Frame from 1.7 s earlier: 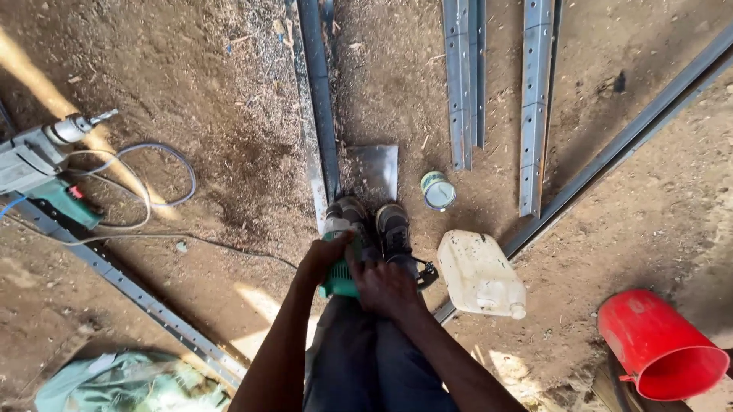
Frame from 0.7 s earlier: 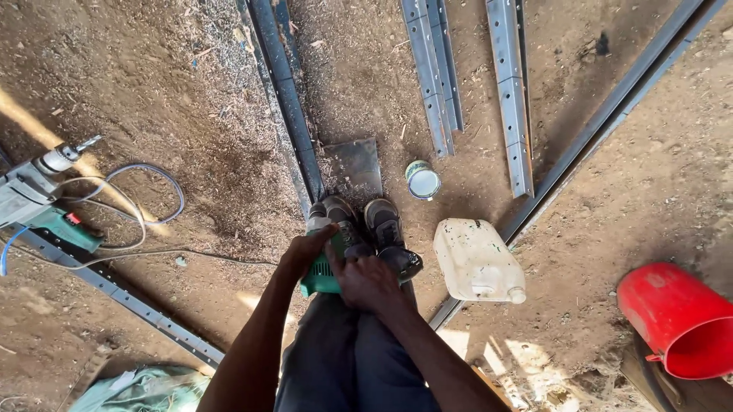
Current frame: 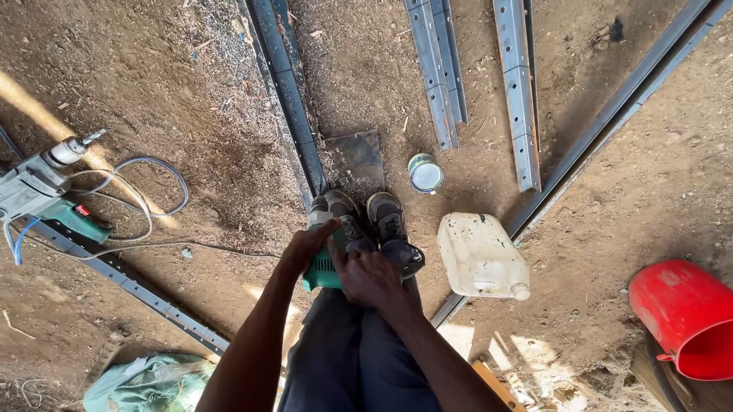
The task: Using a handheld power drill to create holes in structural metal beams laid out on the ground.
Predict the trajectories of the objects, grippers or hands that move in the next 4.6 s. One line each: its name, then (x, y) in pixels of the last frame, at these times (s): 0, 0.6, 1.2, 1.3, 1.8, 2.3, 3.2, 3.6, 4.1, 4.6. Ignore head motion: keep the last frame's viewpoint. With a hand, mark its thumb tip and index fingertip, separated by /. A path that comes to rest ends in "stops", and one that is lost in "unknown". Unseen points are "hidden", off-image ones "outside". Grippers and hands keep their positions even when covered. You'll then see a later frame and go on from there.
green handheld power drill: (325, 259) (326, 257) (339, 276) (354, 281) (427, 255) (416, 284) (315, 235) (313, 232) (305, 220) (289, 208)
left hand: (349, 222)/(332, 241) (352, 222)/(331, 240) (361, 237)/(329, 246) (364, 262)/(357, 250) (444, 237)/(408, 230) (433, 265)/(400, 261) (320, 202)/(308, 219) (317, 196)/(298, 217) (306, 192)/(290, 210) (265, 224)/(271, 215)
right hand: (338, 272)/(338, 255) (329, 270)/(345, 258) (350, 303)/(350, 257) (365, 313)/(368, 270) (422, 294)/(442, 256) (415, 333)/(431, 293) (336, 265)/(320, 221) (332, 262)/(318, 217) (325, 250)/(308, 201) (322, 256)/(291, 200)

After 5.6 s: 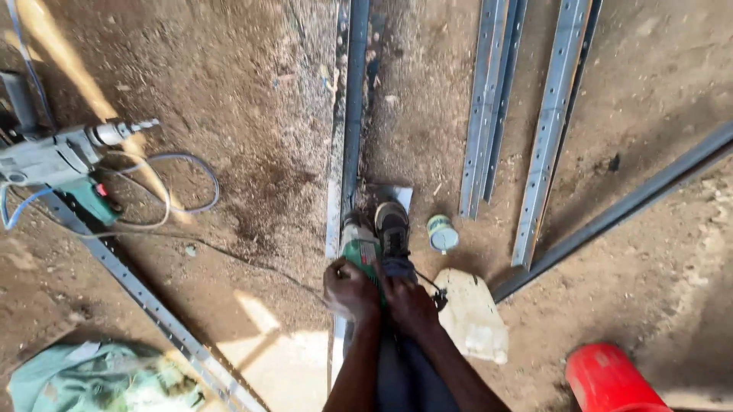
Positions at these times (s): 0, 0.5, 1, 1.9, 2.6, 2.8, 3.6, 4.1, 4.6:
green handheld power drill: (361, 252) (371, 272) (367, 278) (368, 266) (351, 263) (347, 268) (361, 275) stops
left hand: (340, 265)/(345, 262) (378, 239)/(355, 251) (375, 248)/(373, 250) (383, 232)/(366, 241) (358, 231)/(358, 241) (354, 236)/(353, 248) (363, 244)/(363, 248) (360, 247)/(356, 251) (364, 246)/(353, 251)
right hand: (391, 298)/(375, 261) (389, 307)/(387, 259) (382, 314)/(381, 267) (383, 300)/(380, 253) (364, 296)/(364, 246) (356, 298)/(360, 251) (381, 312)/(372, 265) (378, 314)/(369, 268) (381, 311)/(376, 267)

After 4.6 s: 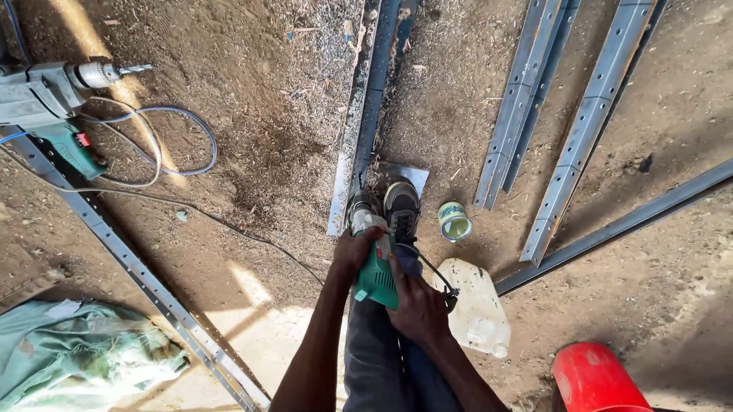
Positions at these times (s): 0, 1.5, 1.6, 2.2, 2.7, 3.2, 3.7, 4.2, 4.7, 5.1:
green handheld power drill: (374, 265) (372, 260) (371, 259) (379, 240) (369, 240) (369, 237) (371, 236) (377, 237) stops
left hand: (380, 231)/(365, 234) (379, 223)/(366, 232) (375, 218)/(360, 227) (382, 248)/(377, 238) (357, 262)/(367, 256) (364, 257)/(369, 253) (365, 253)/(370, 255) (375, 243)/(374, 249) (377, 251)/(379, 239) (377, 250)/(377, 249)
right hand: (392, 302)/(391, 255) (388, 292)/(386, 244) (388, 289)/(386, 244) (392, 293)/(389, 254) (383, 287)/(373, 250) (384, 293)/(378, 242) (391, 292)/(381, 243) (374, 283)/(389, 265) (395, 288)/(393, 266) (392, 286)/(391, 264)

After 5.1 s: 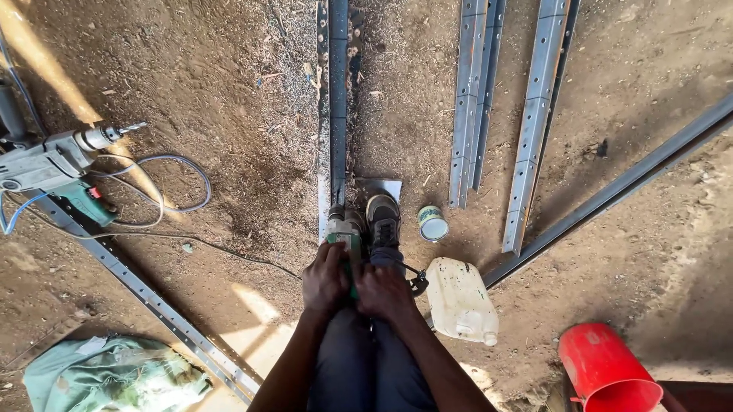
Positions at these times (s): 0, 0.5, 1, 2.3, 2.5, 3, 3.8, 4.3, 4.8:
right hand: (361, 289)/(360, 270) (359, 293)/(361, 267) (359, 291)/(360, 263) (360, 300)/(373, 263) (366, 295)/(374, 272) stops

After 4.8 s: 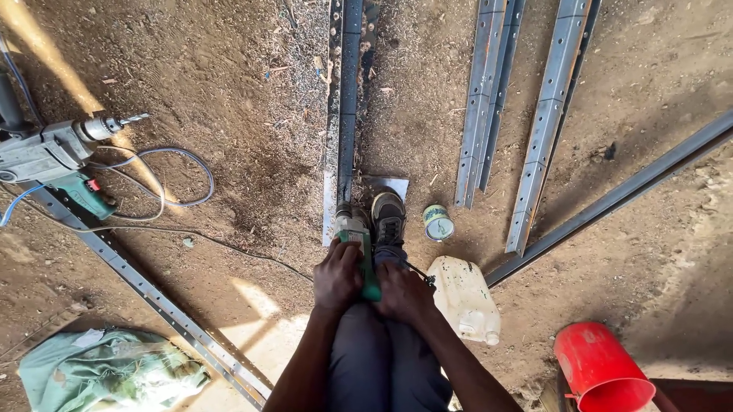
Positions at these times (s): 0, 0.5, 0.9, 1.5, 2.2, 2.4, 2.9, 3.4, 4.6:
green handheld power drill: (357, 246) (358, 247) (358, 247) (358, 248) (360, 255) (360, 253) (362, 262) (385, 307) (277, 377)
left hand: (355, 261)/(360, 260) (354, 263)/(360, 260) (354, 261)/(359, 260) (350, 261)/(357, 261) (350, 262)/(358, 259) (351, 260)/(357, 258) (349, 260)/(352, 258) (353, 280)/(368, 306) (268, 339)/(269, 307)
right hand: (375, 296)/(381, 277) (372, 299)/(381, 277) (373, 297)/(380, 274) (379, 295)/(381, 274) (380, 290)/(381, 279) (382, 289)/(383, 278) (375, 303)/(382, 287) (395, 354)/(412, 310) (411, 376)/(405, 368)

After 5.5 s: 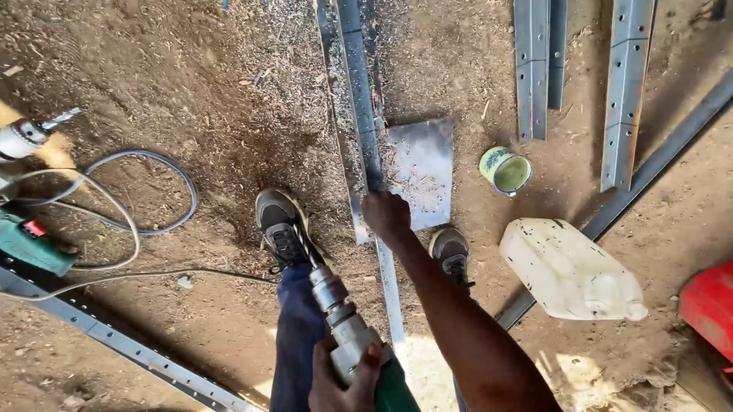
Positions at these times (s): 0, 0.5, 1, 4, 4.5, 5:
green handheld power drill: (357, 349) (348, 356) (376, 359) outside outside outside
long steel angle beam: (372, 166) (373, 171) (373, 192) stops
left hand: (364, 323)/(347, 328) (360, 342)/(337, 342) (387, 347)/(360, 344) outside outside outside
right hand: (361, 202)/(367, 213) (392, 300)/(393, 308) (390, 212)/(403, 232) unknown

